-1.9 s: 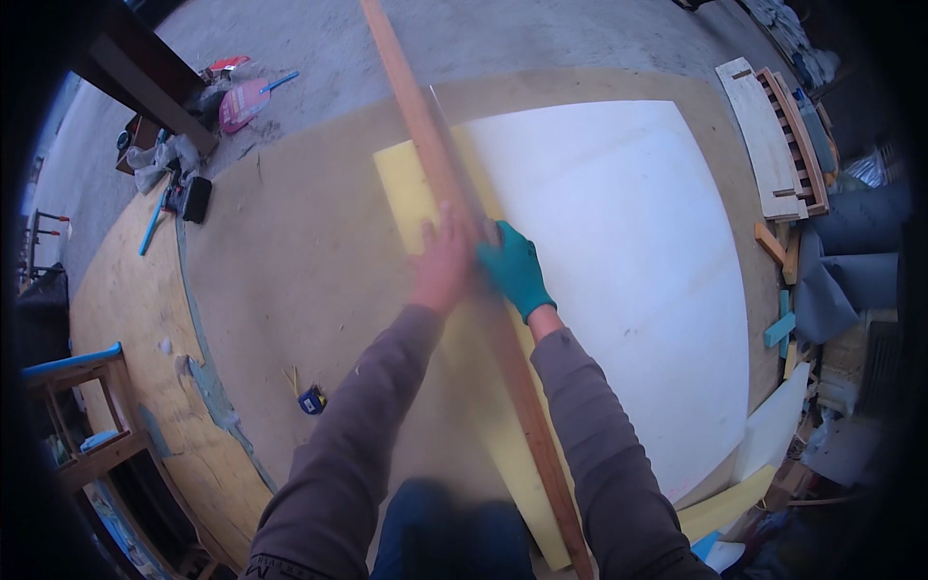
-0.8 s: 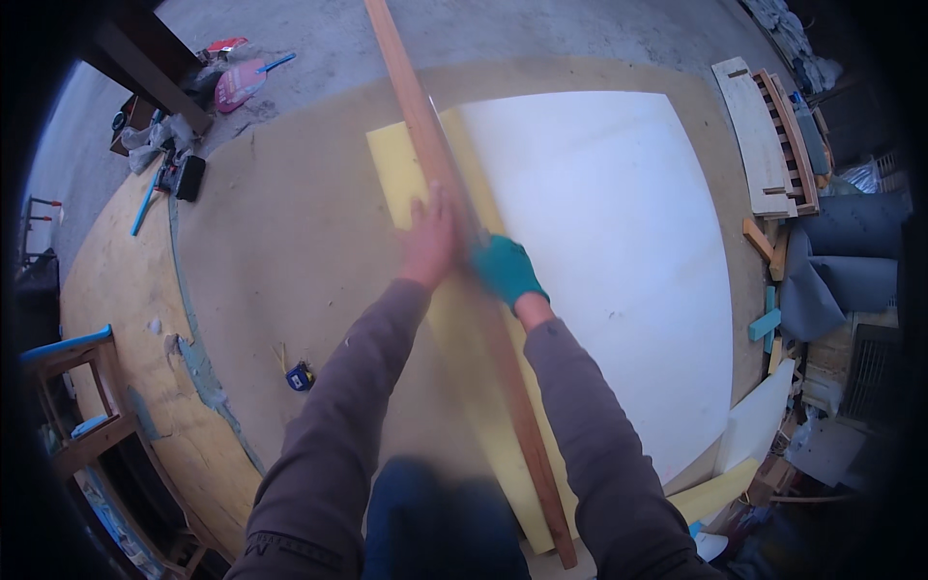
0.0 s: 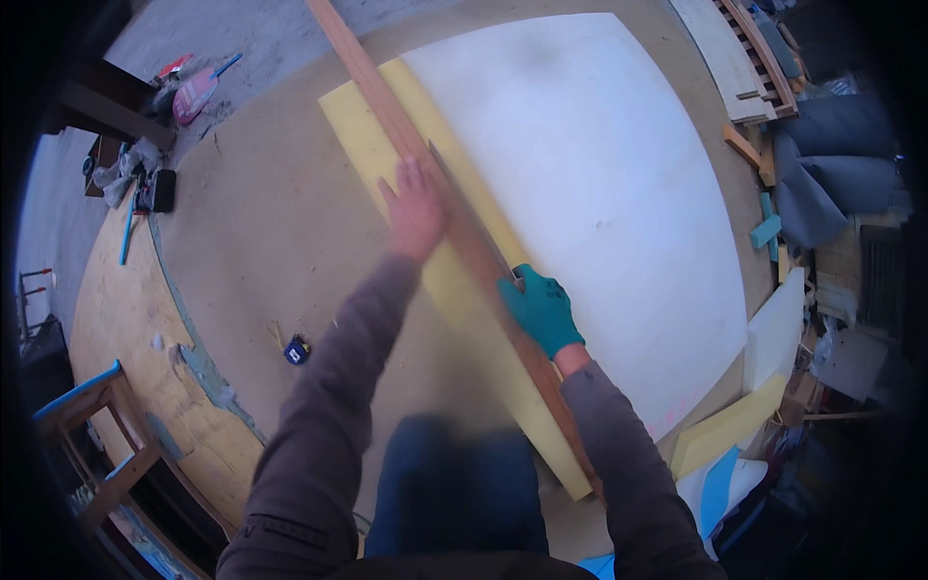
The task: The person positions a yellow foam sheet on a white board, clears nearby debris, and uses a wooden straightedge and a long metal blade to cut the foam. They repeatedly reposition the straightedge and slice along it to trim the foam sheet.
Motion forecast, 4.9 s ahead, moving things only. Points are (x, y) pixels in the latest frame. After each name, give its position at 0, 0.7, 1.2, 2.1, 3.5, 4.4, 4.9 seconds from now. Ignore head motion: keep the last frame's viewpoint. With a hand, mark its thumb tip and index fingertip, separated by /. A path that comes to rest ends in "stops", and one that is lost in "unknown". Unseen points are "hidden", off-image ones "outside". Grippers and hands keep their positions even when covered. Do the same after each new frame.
long wooden straightedge: (457, 225) (463, 245) (473, 287) (493, 347) (584, 277) (625, 144) (625, 144)
long metal cleaver blade: (476, 215) (486, 242) (544, 362) (582, 459) (675, 478) (623, 286) (445, 138)
left hand: (438, 212)/(421, 169) (488, 294)/(475, 256) (507, 333)/(487, 283) (519, 372)/(500, 323) (623, 265)/(592, 240) (398, 136)/(371, 111) (388, 138)/(360, 116)
right hand: (510, 287)/(518, 286) (521, 309)/(524, 310) (565, 408)/(569, 405) (604, 497)/(604, 492) (642, 506)/(636, 505) (596, 388)/(588, 389) (474, 218)/(482, 222)

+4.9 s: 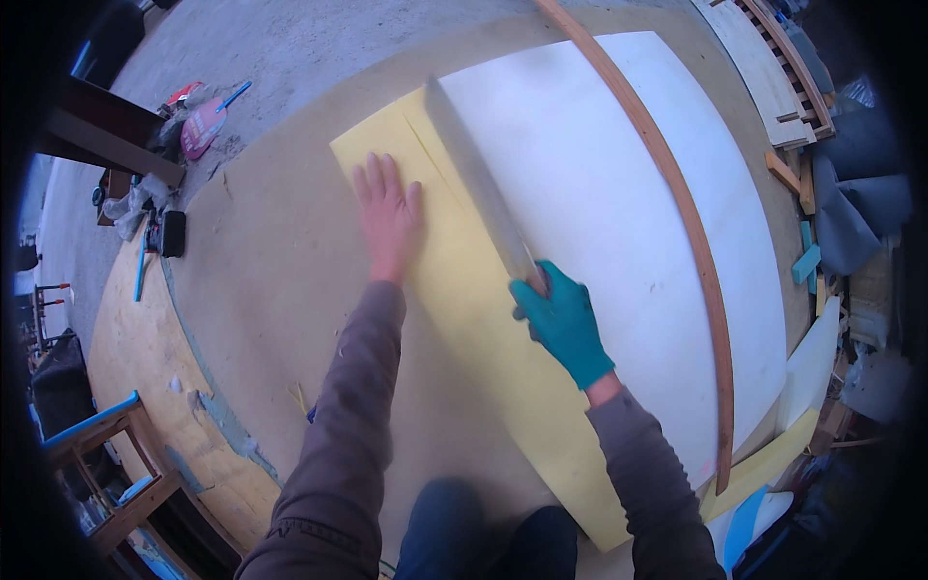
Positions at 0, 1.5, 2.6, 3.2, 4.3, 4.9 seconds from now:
long metal cleaver blade: (484, 191) (410, 115) (484, 237) (420, 138) (489, 254) (556, 375)
left hand: (417, 186)/(383, 159) (415, 168)/(381, 141) (402, 167)/(372, 144) (402, 166)/(373, 141) (467, 284)/(431, 253) (474, 296)/(439, 265)
right hand: (520, 291)/(527, 292) (433, 170)/(443, 177) (530, 328)/(537, 323) (455, 202)/(465, 203) (522, 332)/(536, 328) (584, 446)/(592, 440)

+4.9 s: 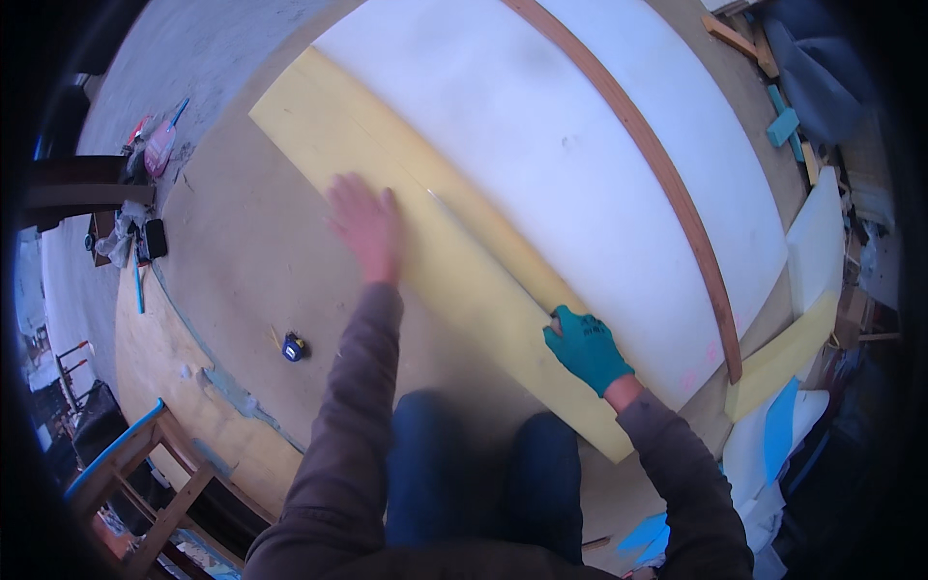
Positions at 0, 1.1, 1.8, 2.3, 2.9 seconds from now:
long metal cleaver blade: (500, 261) (562, 335) (566, 344) (603, 393) (627, 422)
left hand: (393, 199)/(355, 180) (501, 299)/(461, 279) (523, 326)/(487, 306) (566, 365)/(531, 351) (575, 375)/(540, 360)
right hand: (549, 333)/(558, 326) (605, 395)/(610, 392) (614, 405)/(614, 398) (637, 437)/(640, 435) (657, 460)/(658, 456)

